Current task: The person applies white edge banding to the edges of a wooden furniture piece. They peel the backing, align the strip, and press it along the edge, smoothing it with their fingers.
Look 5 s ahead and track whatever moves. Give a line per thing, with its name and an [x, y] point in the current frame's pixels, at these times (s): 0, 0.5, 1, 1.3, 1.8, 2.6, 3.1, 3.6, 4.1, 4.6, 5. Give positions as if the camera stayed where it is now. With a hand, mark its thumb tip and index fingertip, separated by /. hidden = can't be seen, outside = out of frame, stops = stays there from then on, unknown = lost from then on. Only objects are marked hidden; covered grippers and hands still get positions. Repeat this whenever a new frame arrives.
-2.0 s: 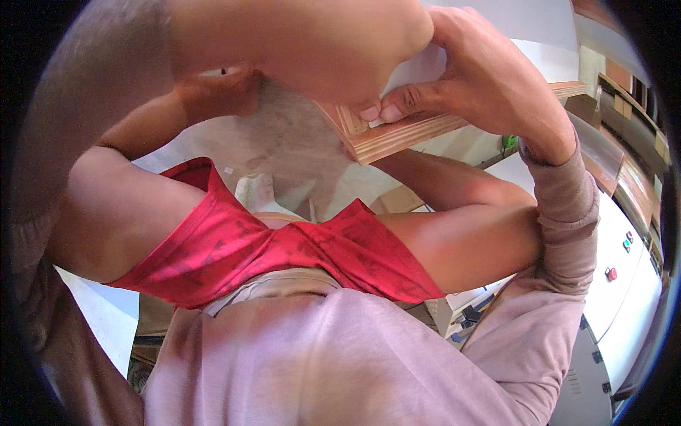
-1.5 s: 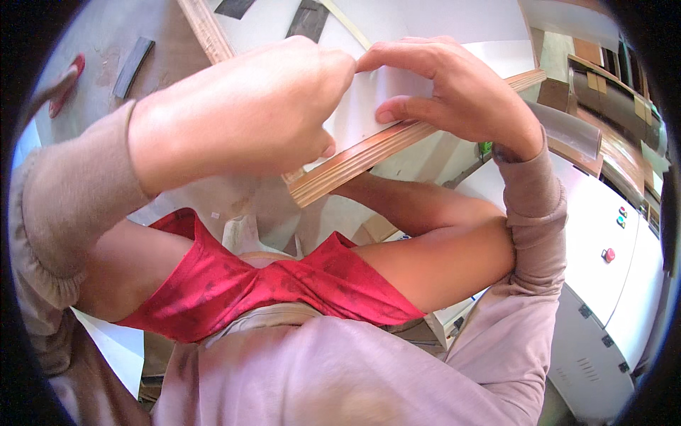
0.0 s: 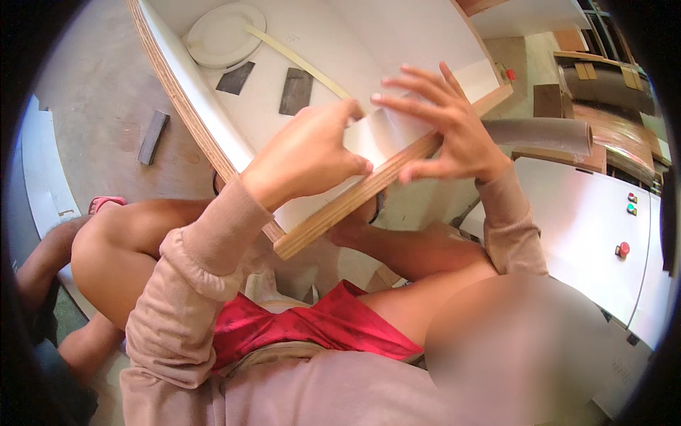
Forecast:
white laminate edge banding strip: [381, 134] [383, 137] [388, 135] [409, 121] [413, 123] [394, 138] [396, 141] [392, 134] [400, 128] [396, 121] [398, 120]
left hand: [377, 155]/[353, 122] [395, 155]/[371, 153] [390, 152]/[359, 129] [404, 136]/[387, 119] [420, 134]/[398, 120] [455, 100]/[435, 99] [461, 109]/[432, 99] [482, 84]/[460, 83] [486, 81]/[467, 84] [483, 73]/[472, 72] [482, 75]/[472, 73]
right hand: [397, 176]/[386, 84] [384, 170]/[386, 105] [389, 182]/[387, 90] [427, 163]/[438, 58] [419, 165]/[428, 88] [535, 65]/[513, 53] [512, 63]/[489, 64] [491, 79]/[485, 78] [487, 79]/[485, 75] [486, 76]/[478, 72] [494, 82]/[483, 70]

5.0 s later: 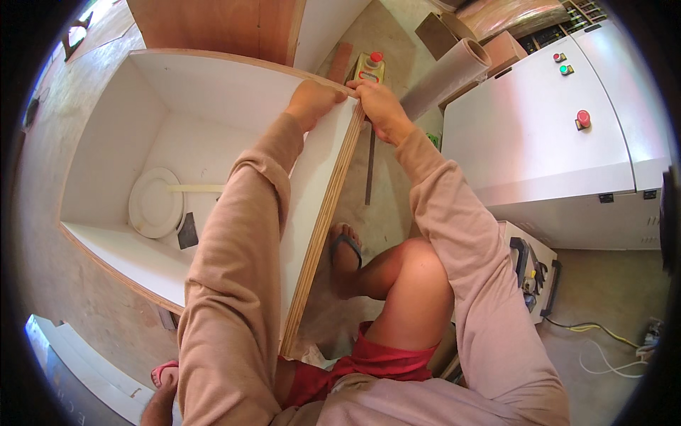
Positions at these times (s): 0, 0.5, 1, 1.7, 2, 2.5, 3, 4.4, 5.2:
white laminate edge banding strip: [313, 186] [301, 193] [291, 203] [292, 216] [292, 213] [300, 201] [309, 180] [290, 253] [306, 204]
left hand: [344, 93]/[338, 96] [342, 119]/[319, 133] [321, 175]/[295, 188] [304, 204]/[286, 202] [313, 178]/[293, 179] [313, 169]/[284, 175] [329, 159]/[303, 167] [286, 313]/[257, 300] [194, 266]/[161, 276]
right hand: [357, 90]/[345, 85] [347, 95]/[346, 88] [345, 90]/[343, 82] [347, 87]/[344, 81] [345, 86]/[340, 80] [340, 82]/[336, 78] [360, 81]/[353, 75] [320, 197]/[302, 177] [305, 309]/[291, 283]

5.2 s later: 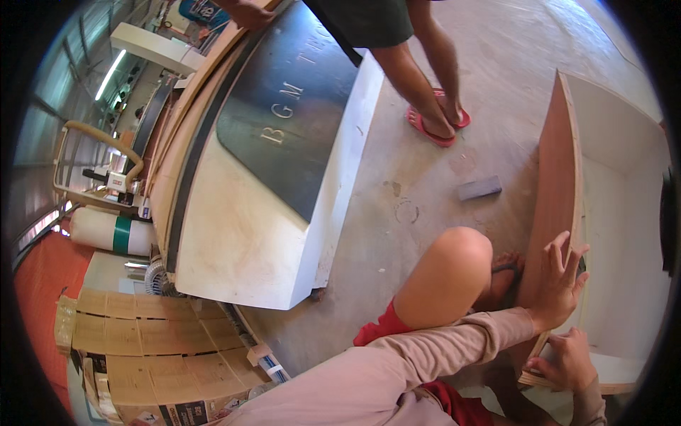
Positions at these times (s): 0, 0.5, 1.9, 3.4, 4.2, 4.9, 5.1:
white laminate edge banding strip: [609, 368] [581, 367] [614, 364] [599, 351] [583, 356] [587, 361] [584, 363]
left hand: [583, 272]/[582, 240] [580, 265]/[568, 228] [537, 358]/[523, 345] [539, 336]/[533, 314] [538, 340]/[535, 326] [533, 351]/[530, 330] [530, 353]/[524, 330]
right hand: [527, 369]/[547, 353] [538, 348]/[546, 344] [547, 360]/[556, 339] [544, 341]/[548, 318] [537, 351]/[547, 330] [542, 355]/[551, 327] [544, 355]/[556, 321]

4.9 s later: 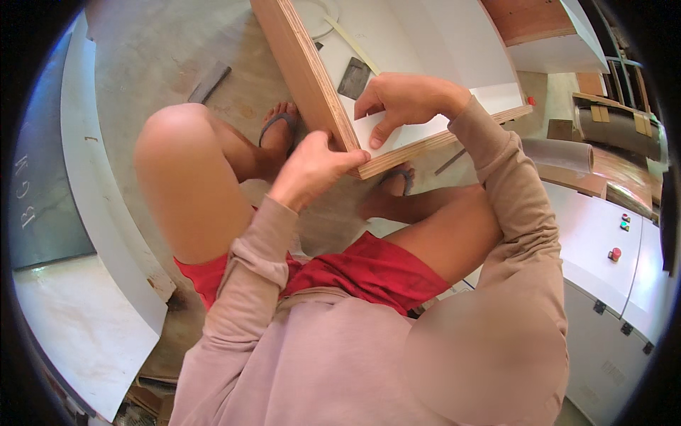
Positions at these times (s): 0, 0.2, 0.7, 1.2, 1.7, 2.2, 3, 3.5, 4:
left hand: [364, 153]/[346, 143] [363, 157]/[339, 148] [320, 131]/[315, 125] [301, 144]/[300, 129] [326, 149]/[316, 137] [380, 138]/[329, 114] [427, 120]/[419, 85] [423, 110]/[403, 82] [395, 128]/[377, 115]
right hand: [377, 148]/[363, 121] [381, 147]/[364, 113] [413, 108]/[411, 94] [386, 124]/[381, 117] [383, 127]/[383, 114] [400, 120]/[405, 105] [454, 86]/[457, 84] stops

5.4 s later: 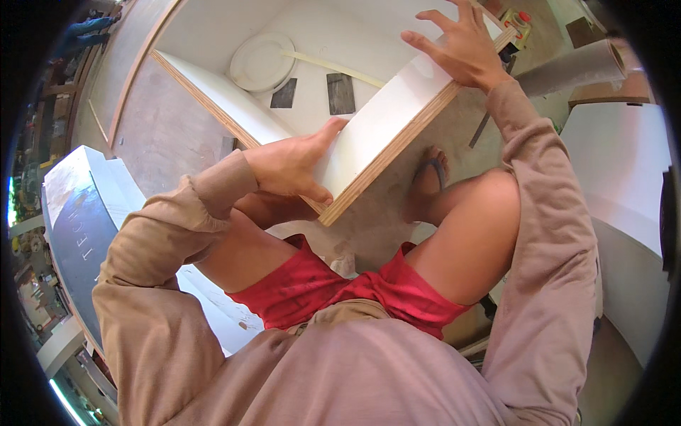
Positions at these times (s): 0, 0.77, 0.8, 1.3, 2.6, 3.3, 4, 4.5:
left hand: [331, 201]/[344, 126] [347, 185]/[334, 129] [349, 182]/[336, 126] [430, 110]/[443, 78] [319, 219]/[331, 177] [453, 65]/[469, 46] [474, 44]/[467, 12] [474, 44]/[455, 41]
right hand: [408, 41]/[425, 18] [426, 26]/outside [426, 26]/outside [452, 21]/outside outside/[470, 3] [522, 23]/[503, 23] [488, 26]/[489, 28] [485, 24]/[484, 21]

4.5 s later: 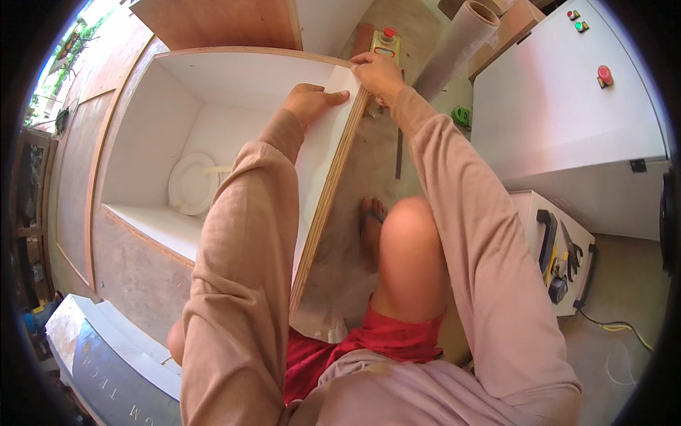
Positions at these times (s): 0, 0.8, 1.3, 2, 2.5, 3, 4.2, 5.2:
left hand: [347, 97]/[334, 101] [327, 117]/[318, 128] [304, 216]/[286, 202] [269, 294]/[254, 277] [252, 232]/[235, 203] [286, 221]/[262, 199] [319, 300]/[304, 288] [250, 178]/[252, 169]
right hand: [352, 68]/[351, 65] [348, 64]/[346, 63] [351, 56]/[355, 51] [350, 52]/[352, 50] [365, 196]/[366, 198] [403, 242]/[407, 254] [344, 216]/[326, 211] [318, 238]/[281, 225]

